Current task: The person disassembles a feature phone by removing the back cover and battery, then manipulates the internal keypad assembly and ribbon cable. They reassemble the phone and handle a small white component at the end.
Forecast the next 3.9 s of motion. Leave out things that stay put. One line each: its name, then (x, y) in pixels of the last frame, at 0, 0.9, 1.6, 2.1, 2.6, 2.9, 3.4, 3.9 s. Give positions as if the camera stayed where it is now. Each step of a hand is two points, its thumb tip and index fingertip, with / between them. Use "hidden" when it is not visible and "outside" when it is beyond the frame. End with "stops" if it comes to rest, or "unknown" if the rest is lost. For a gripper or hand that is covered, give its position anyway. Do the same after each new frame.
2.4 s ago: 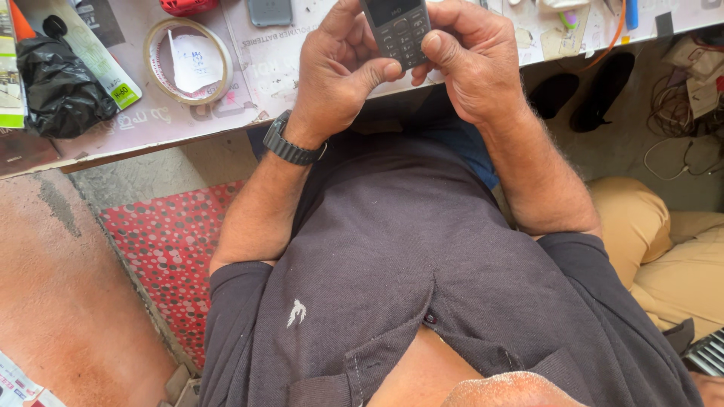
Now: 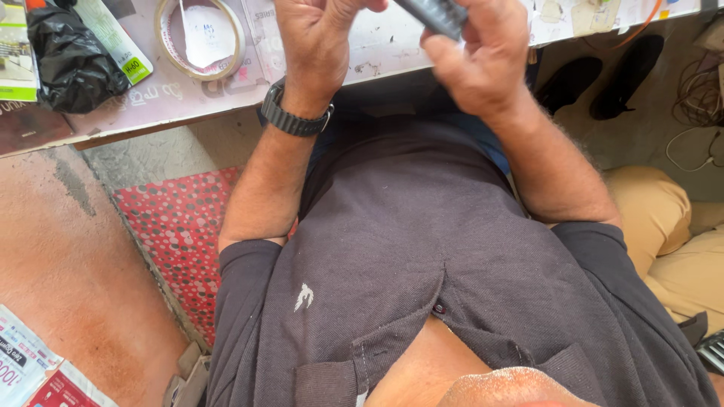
black keypad feature phone: (428, 9) (431, 11) (425, 4) (377, 13) (387, 29) (387, 29) (386, 4) (389, 1)
left hand: outside (411, 28)/outside (401, 25)/outside outside (356, 3)/outside (357, 3)/outside outside outside
right hand: (423, 43)/outside (458, 30)/(460, 5) (438, 38)/(448, 33) (411, 53)/(428, 27) (409, 26)/(410, 27) (409, 25)/(411, 33) (395, 51)/outside (381, 52)/outside

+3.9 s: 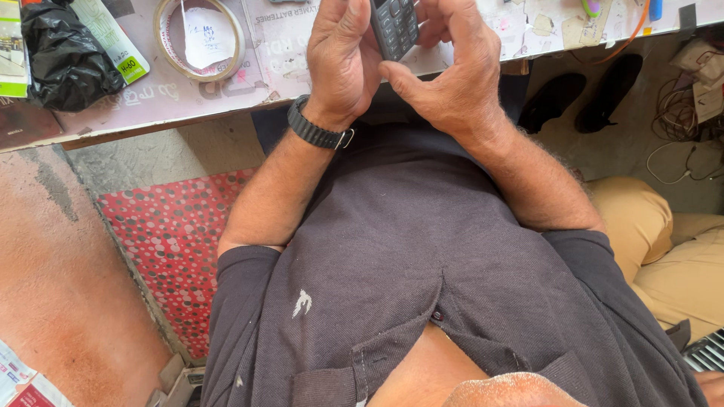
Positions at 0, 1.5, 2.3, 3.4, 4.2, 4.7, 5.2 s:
black keypad feature phone: (393, 16) (408, 26) (407, 24) (400, 33) (400, 29) (401, 36) (406, 51)
left hand: (352, 7)/outside (372, 27)/(372, 1) (373, 32)/outside (368, 44)/outside (378, 52)/outside (367, 51)/outside (364, 55)/outside
right hand: (383, 64)/(423, 2) (418, 71)/(422, 18) (422, 73)/(428, 24) (415, 82)/(434, 20) (407, 75)/(430, 16) (435, 56)/(417, 24) (443, 58)/(413, 54)

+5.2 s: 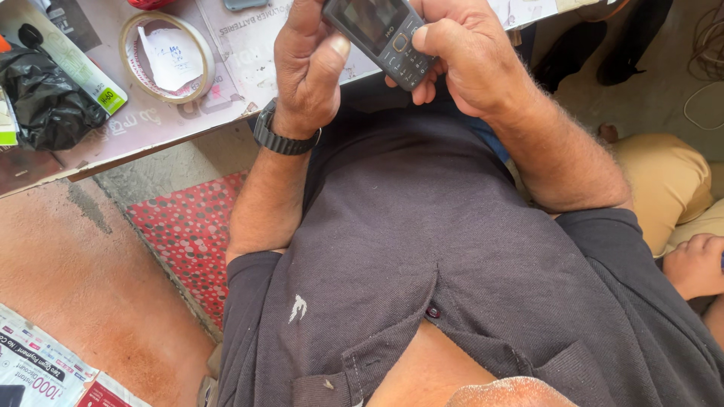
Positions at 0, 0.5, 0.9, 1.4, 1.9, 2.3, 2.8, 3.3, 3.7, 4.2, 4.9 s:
black keypad feature phone: (384, 32) (386, 37) (389, 38) (387, 34) (393, 25) (387, 27) outside (384, 5) (373, 16) (381, 17) (373, 11)
left hand: (341, 43)/outside (339, 40)/outside (342, 41)/outside (337, 33)/outside (342, 26)/outside (338, 33)/outside (369, 26)/outside (361, 35)/outside (334, 5)/(355, 4) (343, 11)/outside (343, 11)/outside
right hand: (424, 33)/(392, 34) (426, 40)/(385, 30) (426, 42)/(383, 32) (382, 82)/outside (397, 75)/outside (396, 74)/outside (371, 49)/outside (361, 62)/(375, 9) (397, 22)/(376, 28) (404, 14)/(385, 24) (395, 34)/(369, 15)

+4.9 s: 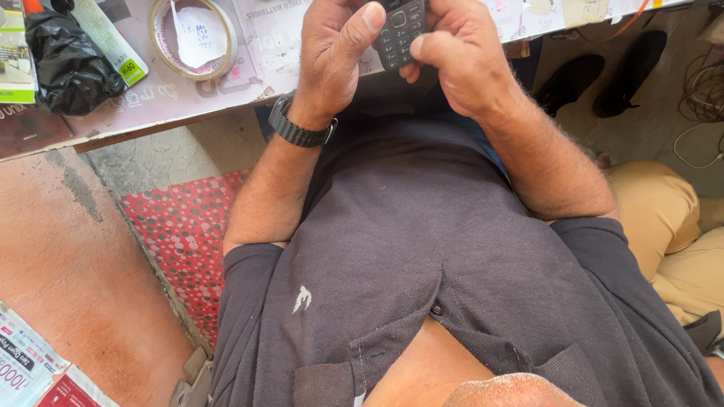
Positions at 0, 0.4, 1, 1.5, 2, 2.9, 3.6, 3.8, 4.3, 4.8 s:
black keypad feature phone: (398, 19) (387, 7) (405, 18) (405, 35) (406, 35) (399, 38) (399, 26) outside outside outside
left hand: (371, 16)/(390, 2) (371, 1)/outside (396, 50)/outside unknown
right hand: (417, 44)/(393, 24) (410, 40)/(401, 9) (436, 42)/outside (427, 48)/(392, 31) (420, 72)/(401, 18) (401, 72)/(397, 19) (396, 77)/(407, 2) (396, 72)/outside (390, 80)/outside (396, 81)/outside

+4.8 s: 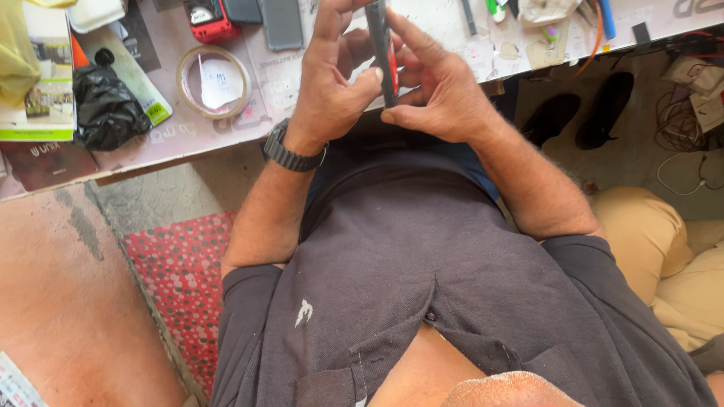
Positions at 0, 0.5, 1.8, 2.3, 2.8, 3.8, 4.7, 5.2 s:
black keypad feature phone: (382, 50) (387, 68) (393, 52) (386, 61) (383, 61) (380, 61) (377, 46) (368, 48)
left hand: (377, 68)/(364, 2) (381, 65)/(388, 41) (359, 46)/(364, 4) (347, 57)/(360, 57) (341, 47)/(344, 75) (341, 42)/(349, 61) (344, 53)/(360, 5) (339, 54)/(353, 10)
right hand: (388, 118)/(395, 15) (392, 120)/(398, 31) (390, 93)/(392, 32) (385, 96)/(395, 41) (383, 94)/(388, 36) (389, 88)/(383, 38) (371, 79)/(367, 9) (365, 84)/(360, 16)

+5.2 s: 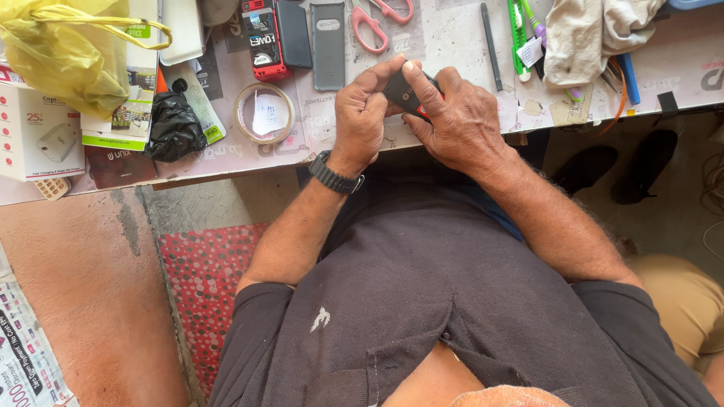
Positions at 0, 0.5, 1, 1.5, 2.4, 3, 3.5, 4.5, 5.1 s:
black keypad feature phone: (411, 92) (410, 94) (424, 94) (440, 118) (428, 113) (423, 108) (434, 118) (428, 111) (426, 102)
left hand: (384, 94)/(401, 59) (383, 96)/(401, 60) (389, 100)/(407, 63) (403, 96)/(409, 91) (416, 105)/(414, 92) (404, 105)/(409, 95) (410, 100)/(410, 106) (402, 118)/(412, 87) (405, 114)/(412, 81)
right hand: (405, 122)/(407, 65) (403, 123)/(407, 66) (416, 121)/(430, 78) (464, 93)/(425, 107) (426, 141)/(415, 103) (424, 145)/(417, 98) (440, 110)/(439, 127) (419, 140)/(418, 101) (422, 128)/(427, 89)

